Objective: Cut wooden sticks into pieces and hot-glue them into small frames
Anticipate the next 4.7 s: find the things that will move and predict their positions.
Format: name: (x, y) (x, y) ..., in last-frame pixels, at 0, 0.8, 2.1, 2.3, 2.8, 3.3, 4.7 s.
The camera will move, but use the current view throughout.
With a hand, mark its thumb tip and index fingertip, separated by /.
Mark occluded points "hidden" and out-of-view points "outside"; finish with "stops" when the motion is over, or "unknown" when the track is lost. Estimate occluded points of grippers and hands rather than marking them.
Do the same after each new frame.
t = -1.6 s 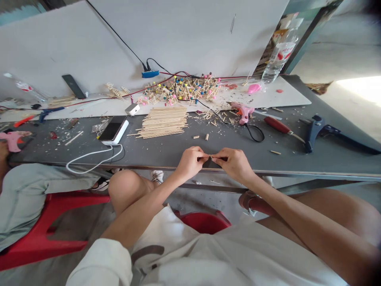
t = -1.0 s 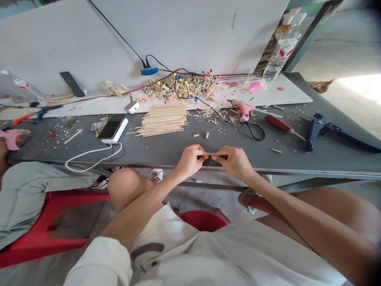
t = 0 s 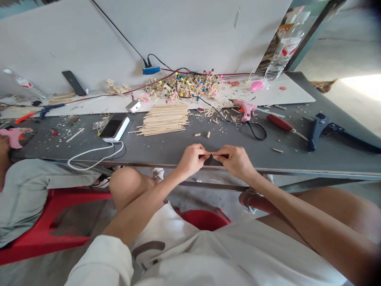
left hand: (208, 155)/(213, 155) (208, 153)/(213, 153) (202, 154)/(208, 154) (202, 155)/(210, 156) (204, 156)/(209, 158) (204, 156)/(207, 161) (206, 156)/(211, 157)

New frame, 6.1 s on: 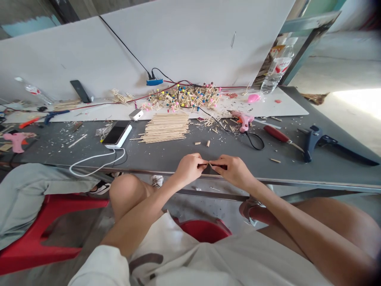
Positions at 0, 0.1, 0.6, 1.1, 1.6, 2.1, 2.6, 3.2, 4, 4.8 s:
left hand: (205, 165)/(211, 164) (205, 165)/(211, 164) (207, 165)/(211, 166) (204, 165)/(209, 163) (207, 167)/(209, 163) (201, 160)/(204, 159) (206, 166)/(207, 159) (205, 161)/(207, 162) (205, 156)/(204, 163) (206, 154)/(204, 162)
right hand: (216, 166)/(208, 164) (216, 166)/(208, 164) (214, 166)/(208, 167) (216, 165)/(210, 162) (217, 165)/(208, 160) (214, 166)/(207, 160) (212, 163)/(209, 164) (212, 161)/(211, 163) (211, 159)/(210, 159) (215, 157)/(215, 160)

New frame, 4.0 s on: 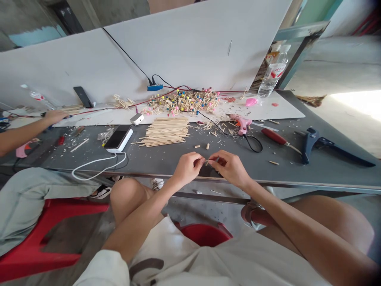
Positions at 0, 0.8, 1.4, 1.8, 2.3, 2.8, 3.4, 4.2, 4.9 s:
V-shaped wooden stick piece: (207, 161) (210, 160) (209, 161) (210, 163) (208, 161) (207, 159) (208, 158) (214, 166) (211, 160)
left hand: (204, 159)/(204, 166) (205, 157)/(203, 165) (207, 160)/(206, 164) (209, 162)/(208, 165) (207, 157)/(209, 162) (206, 159)/(205, 157) (195, 143)/(202, 147) (197, 147)/(202, 151) (212, 159)/(211, 165)

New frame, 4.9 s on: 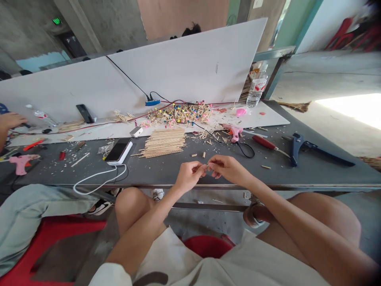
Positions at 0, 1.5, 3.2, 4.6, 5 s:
pink hot glue gun: (234, 131) (234, 131) (232, 130) (217, 140) (216, 141)
short wooden stick piece: (194, 155) hidden (197, 165) (203, 161) (205, 161)
left hand: (208, 166)/(208, 172) (194, 161)/(201, 157) (193, 163)/(196, 166) (206, 162)/(206, 166) (209, 164)/(207, 167)
right hand: (209, 165)/(209, 168) (207, 165)/(204, 168) (231, 131)/(235, 132) (207, 158)/(211, 153) (205, 158)/(211, 155)

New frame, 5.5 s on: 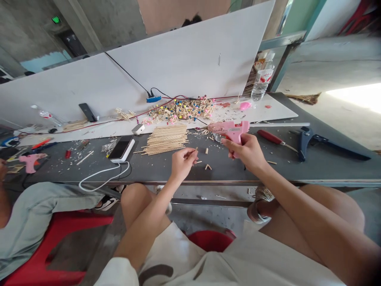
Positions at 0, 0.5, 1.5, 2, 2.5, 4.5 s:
pink hot glue gun: (232, 130) (234, 144) (236, 149) (237, 150) (238, 149) (240, 147)
short wooden stick piece: (196, 149) (197, 149) (200, 153) (201, 152) (202, 153) (204, 156)
left hand: (198, 151)/(198, 153) (199, 151)/(199, 153) (203, 157)/(203, 158) (204, 157)/(203, 159) (204, 157)/(203, 158) (206, 158)/(205, 160)
right hand: (222, 140)/(230, 145) (224, 157)/(227, 154) (226, 157)/(217, 150) (227, 159)/(215, 151) (229, 158)/(218, 150) (232, 156)/(221, 150)

